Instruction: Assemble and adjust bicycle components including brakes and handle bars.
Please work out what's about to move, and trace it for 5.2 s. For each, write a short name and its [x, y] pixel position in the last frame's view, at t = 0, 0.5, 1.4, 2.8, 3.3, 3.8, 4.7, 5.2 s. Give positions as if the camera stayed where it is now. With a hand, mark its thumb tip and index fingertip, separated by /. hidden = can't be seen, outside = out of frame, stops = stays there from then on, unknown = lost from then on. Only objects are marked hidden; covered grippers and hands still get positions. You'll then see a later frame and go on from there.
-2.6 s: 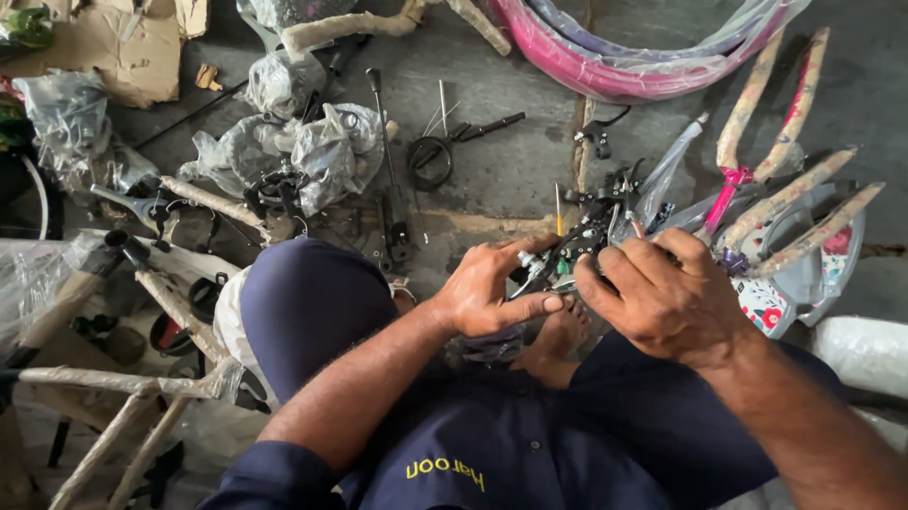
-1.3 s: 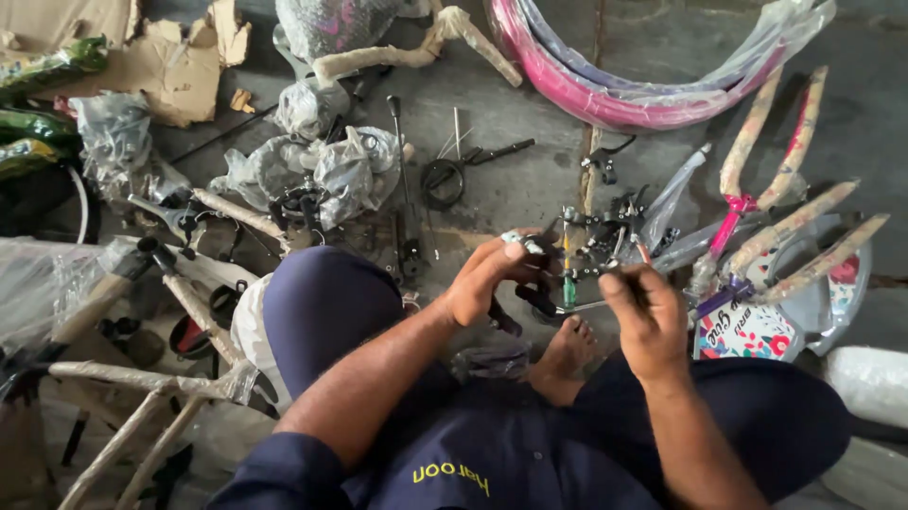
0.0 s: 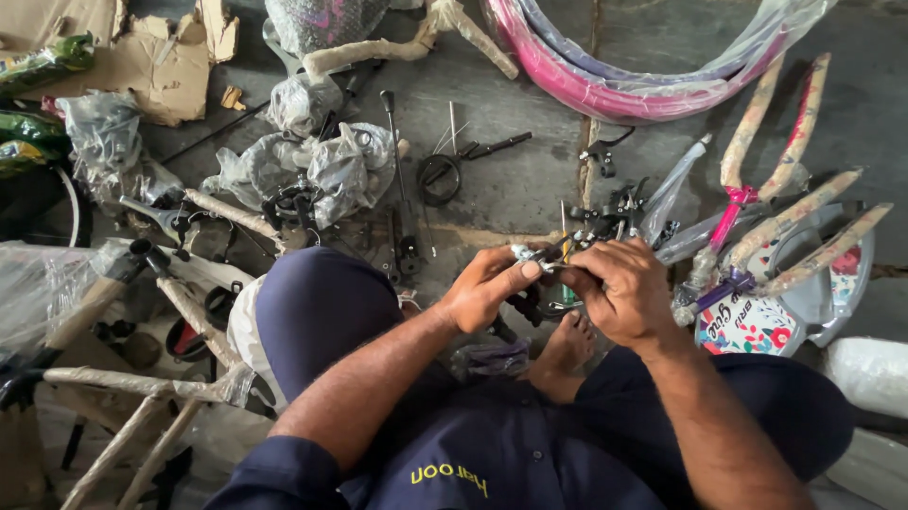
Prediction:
black caliper brake with silver bolt: [536, 269] [537, 260] [177, 237] hidden hidden hidden [268, 198] [268, 198]
black caliper brake with silver bolt: hidden hidden hidden [237, 261] [222, 232] [450, 170] [531, 229] [558, 234]
small steel spanner: [567, 265] [569, 263] [558, 289] [515, 295] [513, 288] [493, 216] [577, 278] [614, 237]
left hand: [535, 267]/[552, 260] [532, 269]/[551, 244] [192, 214]/[188, 228] [259, 259]/[261, 259] [200, 231]/[223, 247] [396, 155]/[418, 185] [531, 244]/[540, 206] [559, 277]/[554, 218]
right hand: [560, 273]/[573, 265] [559, 273]/[552, 285] [543, 283]/[556, 286] [505, 298]/[517, 289] [508, 297]/[518, 287] [504, 236]/[505, 210] [567, 288]/[571, 270] [628, 269]/[601, 230]

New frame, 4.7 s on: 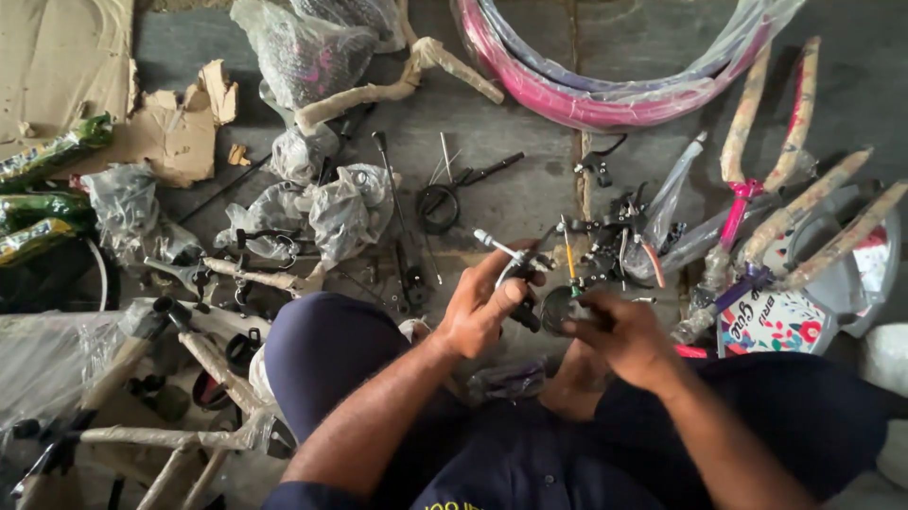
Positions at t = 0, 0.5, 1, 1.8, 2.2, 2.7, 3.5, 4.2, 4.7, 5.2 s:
black caliper brake with silver bolt: [522, 269] [550, 273] [544, 272] [546, 280] [545, 277] [551, 286] [551, 297] [498, 246] [170, 299] [409, 291]
small steel spanner: [582, 309] [607, 271] [566, 314] [565, 297] [600, 285] [600, 291] [589, 311] [614, 266] [506, 325] [473, 290]
left hand: [521, 288]/[531, 243] [553, 319]/[546, 254] [541, 322]/[548, 245] [553, 332]/[548, 245] [551, 324]/[545, 241] [560, 333]/[555, 250] [546, 344]/[560, 270] [478, 267]/[489, 229] [115, 318]/[171, 275] [409, 327]/[407, 252]
right hand: [572, 321]/[575, 300] [627, 302]/[592, 265] [563, 316]/[556, 318] [558, 298]/[563, 291] [610, 288]/[600, 270] [605, 301]/[584, 281] [580, 317]/[592, 304] [602, 281]/[599, 285] [505, 329]/[510, 321] [495, 297]/[482, 279]

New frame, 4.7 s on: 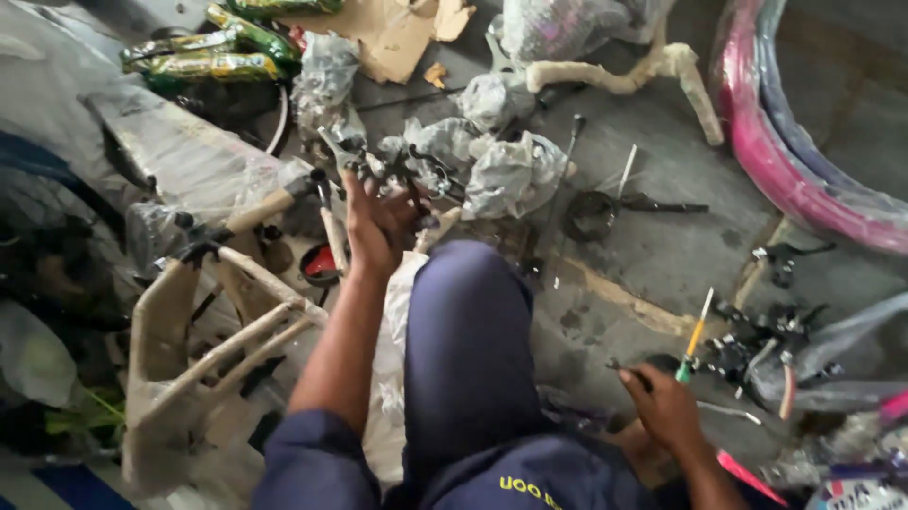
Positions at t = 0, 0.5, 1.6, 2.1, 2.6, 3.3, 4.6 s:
black caliper brake with silver bolt: [390, 184] [651, 296] [647, 392] [636, 407] [652, 339] [491, 143] [429, 145]
small steel spanner: [627, 371] [680, 328] [702, 400] [678, 414] [825, 368] [638, 373] hidden
left hand: [354, 177]/[397, 165] [617, 328]/[665, 262] [631, 405]/[640, 409] [632, 421]/[624, 433] [651, 346]/[660, 350] [507, 174]/[518, 157] [507, 144]/[492, 118]
right hand: [626, 375]/[632, 370] [699, 349]/[692, 324] [707, 420]/[714, 403] [707, 431]/[703, 417] [823, 385]/[837, 380] [642, 379]/[642, 372] [494, 215]/[512, 163]

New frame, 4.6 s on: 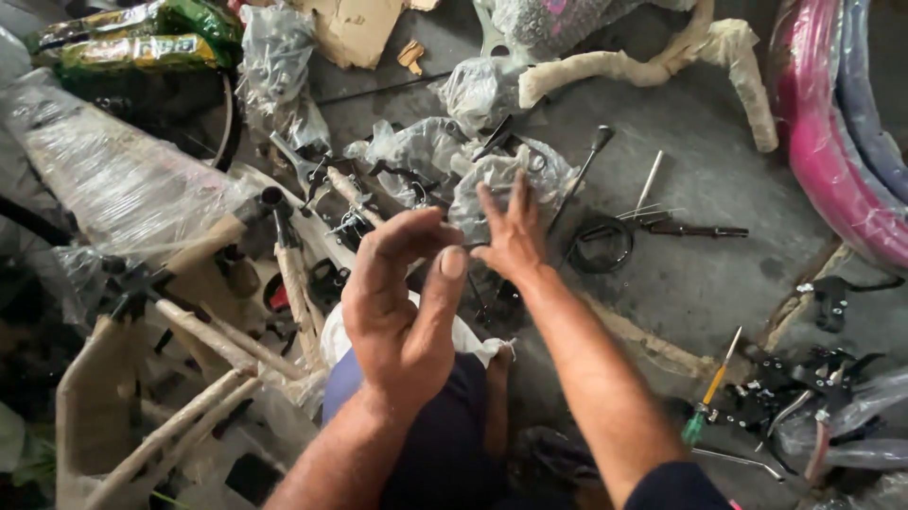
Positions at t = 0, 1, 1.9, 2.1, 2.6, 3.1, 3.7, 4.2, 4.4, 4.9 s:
paper-wrapped handlebar with stem: [698, 42] [698, 42] [702, 32] [705, 33] [786, 282] [779, 299] [794, 317] [761, 320] [803, 326] [830, 324]
clear plastic bag of small parts: [508, 187] [477, 193] stops
left hand: [455, 258]/[430, 215] [452, 244]/[433, 207] [588, 92]/[562, 55] [579, 105]/[556, 87] [647, 297]/[608, 249] outside [887, 443]/outside [847, 331]/[844, 316] [902, 485]/outside outside
right hand: [469, 242]/[487, 179] [511, 275]/[514, 257] [706, 469]/[717, 416] [692, 469]/[699, 414] [805, 422]/[883, 391] outside/[877, 423] outside/[868, 438] outside/[876, 465] outside/[898, 492] outside/[907, 472]

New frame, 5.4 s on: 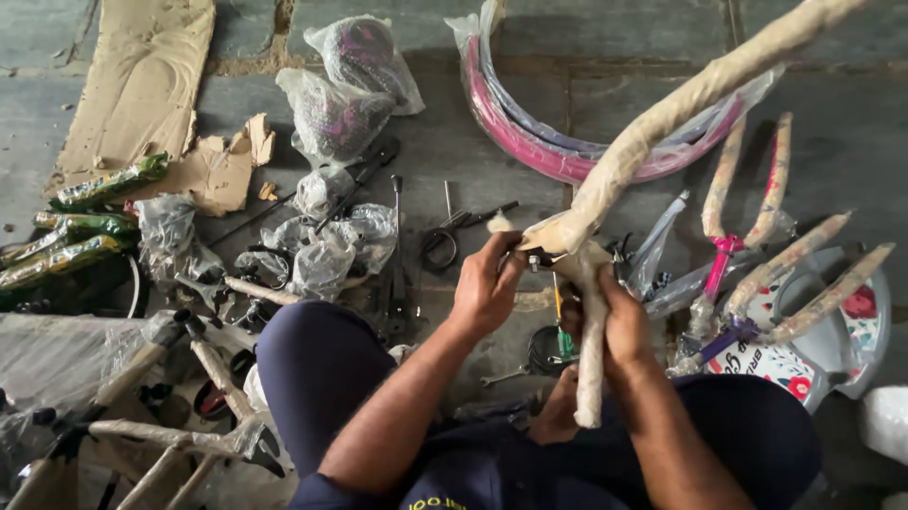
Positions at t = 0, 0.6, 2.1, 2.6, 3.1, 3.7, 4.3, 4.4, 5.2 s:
paper-wrapped handlebar with stem: [556, 238] [550, 270] [554, 301] [557, 306] [559, 307] [554, 303] [562, 243] [550, 245] [530, 233]
left hand: [521, 250]/[517, 233] [511, 265]/[506, 248] [538, 312]/[538, 300] [540, 305]/[541, 305] [544, 308]/[546, 306] [539, 305]/[541, 304] [397, 231]/[489, 245] [432, 251]/[475, 254] [437, 269]/[436, 242]
right hand: [608, 259]/[564, 268] [567, 288]/[547, 267] [592, 296]/[565, 284] [570, 303]/[564, 292] [589, 299]/[570, 291] [580, 295]/[566, 284] [567, 285]/[586, 272] [562, 285]/[576, 271] [633, 287]/[655, 280]

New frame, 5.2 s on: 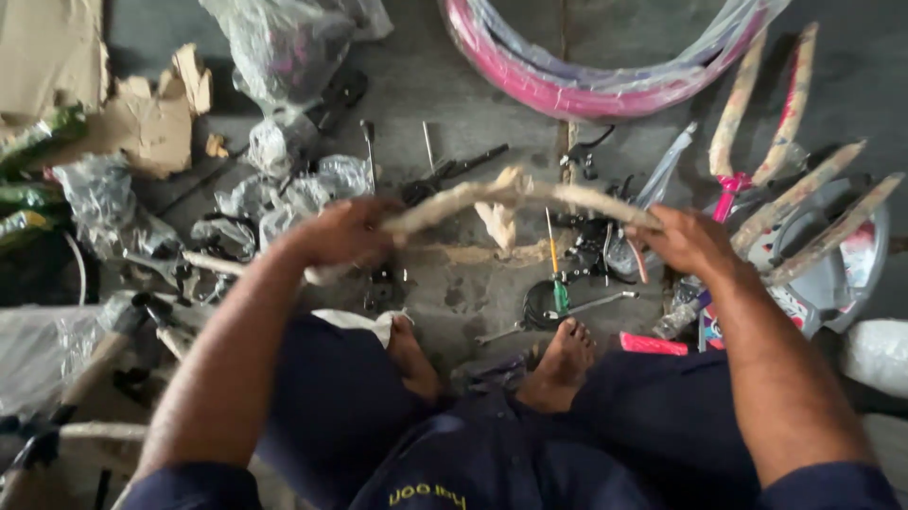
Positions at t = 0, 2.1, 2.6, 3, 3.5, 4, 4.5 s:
paper-wrapped handlebar with stem: [511, 190] [445, 216] [456, 222] [459, 212] [471, 210] [535, 237] [492, 249]
long steel combination wrench: hidden hidden hidden hidden [708, 443] [620, 296] [537, 266]
left hand: [406, 244]/[404, 208] [424, 210]/[424, 200] [453, 215]/[436, 198] [464, 211]/[448, 193] [468, 204]/[459, 182] [543, 265]/[517, 223] [506, 274]/[479, 234]
right hand: [624, 242]/[647, 232] [608, 422]/[606, 409] [646, 456]/[652, 441] [660, 487]/[662, 477] [707, 461]/[698, 436] [668, 314]/[664, 298] [559, 271]/[568, 270]

